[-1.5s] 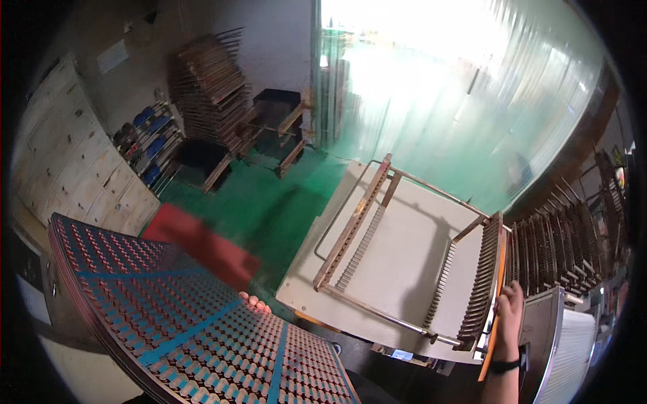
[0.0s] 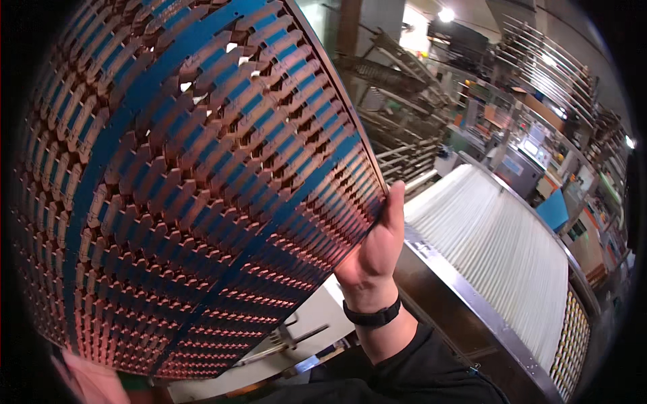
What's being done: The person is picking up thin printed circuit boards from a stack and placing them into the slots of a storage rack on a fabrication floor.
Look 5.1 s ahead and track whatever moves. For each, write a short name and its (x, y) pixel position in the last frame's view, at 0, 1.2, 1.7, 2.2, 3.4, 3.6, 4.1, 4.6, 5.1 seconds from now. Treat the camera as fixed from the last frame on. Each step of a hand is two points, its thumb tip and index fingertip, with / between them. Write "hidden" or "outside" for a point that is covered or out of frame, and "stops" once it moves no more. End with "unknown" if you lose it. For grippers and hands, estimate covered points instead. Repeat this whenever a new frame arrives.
stack of blue and copper circuit boards: (187, 197) (441, 285) (447, 282) (447, 278) (455, 276) (457, 277) (450, 269) (442, 259) (442, 259)
single blue and copper circuit board: hidden (448, 286) (456, 279) (452, 275) (459, 273) (463, 273) (476, 263) (251, 202) (151, 179)
left hand: (68, 343)/(64, 326) (394, 305)/(395, 285) (406, 293)/(402, 282) (404, 301)/(402, 290) (379, 252)/(377, 231) (379, 255)/(380, 232) (373, 238)/(372, 219) (135, 209)/(141, 184) (118, 248)/(114, 237)
right hand: (396, 180)/(348, 164) (534, 275)/(530, 274) (528, 263)/(523, 263) (526, 263)/(523, 264) (498, 354)/(510, 345) (506, 346)/(509, 339) (561, 325)/(556, 311) (522, 285)/(512, 260) (265, 187)/(264, 171)

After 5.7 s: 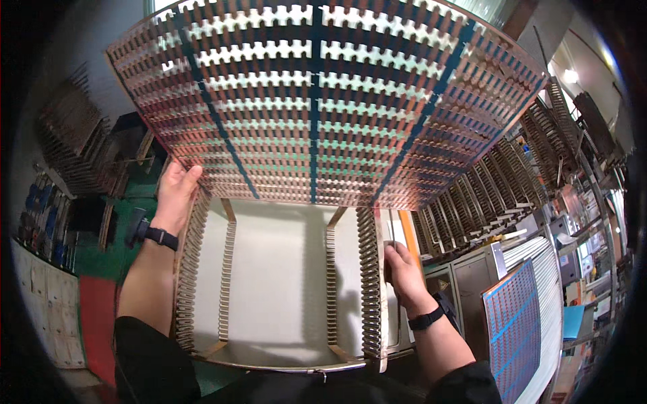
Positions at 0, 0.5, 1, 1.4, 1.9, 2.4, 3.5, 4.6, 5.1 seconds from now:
single blue and copper circuit board: (315, 111) (293, 115) (298, 112) (319, 125) (317, 136) (318, 144) (316, 172) (294, 175) (284, 292)
slotted metal storage rack: (281, 283) (303, 279) (300, 282) (300, 282) (300, 282) (300, 282) (300, 282) (287, 277) (275, 213)
left hand: (196, 167)/(196, 151) (187, 167)/(188, 156) (190, 167)/(191, 153) (203, 169)/(203, 153) (189, 170)/(191, 160) (194, 170)/(199, 163) (198, 176)/(198, 163) (148, 184)/(134, 168) (117, 222)/(114, 201)
right hand: (390, 246)/(381, 248) (427, 248)/(422, 248) (426, 182)/(422, 177) (423, 191)/(416, 190) (422, 188)/(420, 185) (429, 188)/(423, 184) (428, 191)/(426, 183) (434, 244)/(427, 245) (427, 214)/(398, 192)

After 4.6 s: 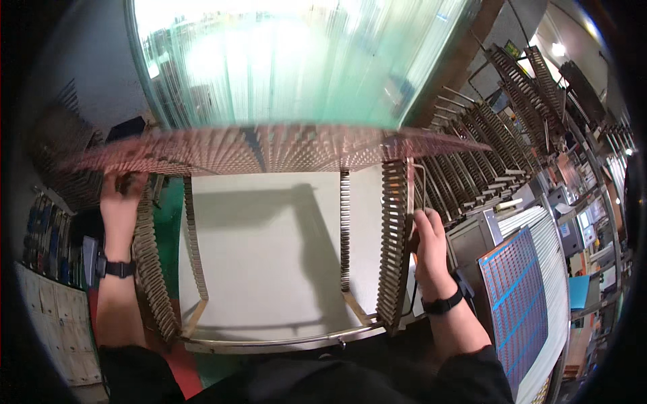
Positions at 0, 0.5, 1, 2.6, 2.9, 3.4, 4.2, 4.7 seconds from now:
single blue and copper circuit board: (268, 149) (267, 261) (237, 260) (264, 166) (263, 213) stops
bunch of blue and copper circuit boards: hidden hidden hidden (507, 319) (507, 319) (507, 319) (495, 344) (497, 336)
slotted metal storage rack: (273, 252) (264, 195) (227, 199) (246, 249) (231, 222) (293, 283) (287, 278) (287, 278)
left hand: (140, 177)/(127, 164) (113, 217)/(110, 199) (130, 225)/(115, 205) (139, 183)/(135, 163) (125, 174)/(112, 157) (355, 329)/(340, 311) (497, 247)/(495, 221) (496, 259)/(494, 239)
right hand: (419, 213)/(413, 214) (393, 168)/(358, 146) (373, 178)/(371, 169) (437, 352)/(433, 344) (436, 364)/(431, 359) outside/(456, 401) outside/(504, 403) outside

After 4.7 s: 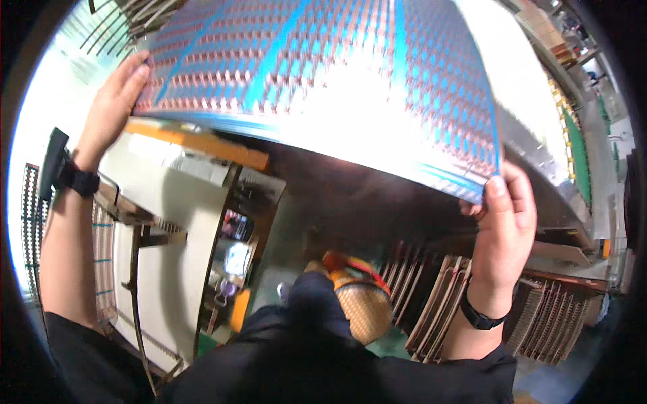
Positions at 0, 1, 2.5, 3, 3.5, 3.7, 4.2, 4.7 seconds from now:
bunch of blue and copper circuit boards: (329, 76) (304, 34) hidden (28, 264) (40, 256) (40, 249) (45, 246) (49, 257)
right hand: (494, 178)/(487, 164) (538, 149)/(531, 149) unknown

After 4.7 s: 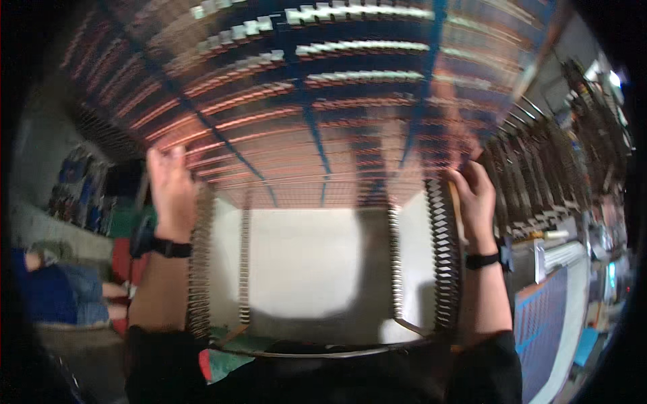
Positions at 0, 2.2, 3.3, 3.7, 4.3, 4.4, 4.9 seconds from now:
bunch of blue and copper circuit boards: (308, 101) (398, 194) (566, 317) stops
bunch of blue and copper circuit boards: hidden (540, 353) (536, 370) (536, 369) (545, 368) (550, 367) (584, 345)
left hand: (177, 149)/(179, 142) (198, 191)/(206, 156) (524, 304)/(536, 279) (525, 304)/(534, 281) (528, 279)/(543, 270) (539, 282)/(553, 274) (597, 249)/(594, 245)
right hand: (453, 171)/(456, 168) (541, 400)/(545, 394) outside outside outside unknown

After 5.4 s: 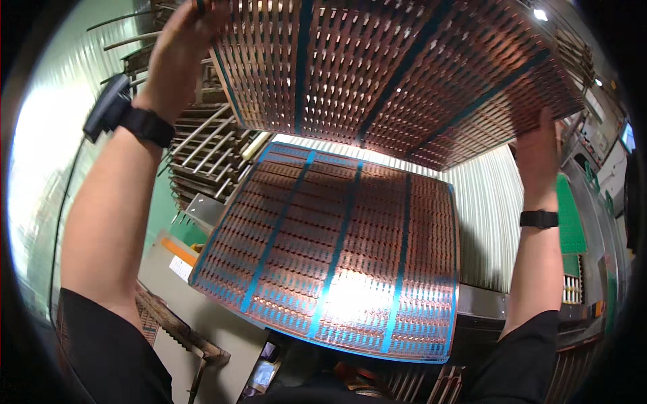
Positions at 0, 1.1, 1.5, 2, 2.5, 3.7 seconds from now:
bunch of blue and copper circuit boards: (389, 81) hidden hidden hidden (57, 339) (64, 340)
right hand: (543, 110)/(534, 94) (52, 295)/(47, 263) (44, 284)/(39, 268) (83, 256)/(77, 244) (110, 269)/(108, 262) (121, 273)/(117, 265)

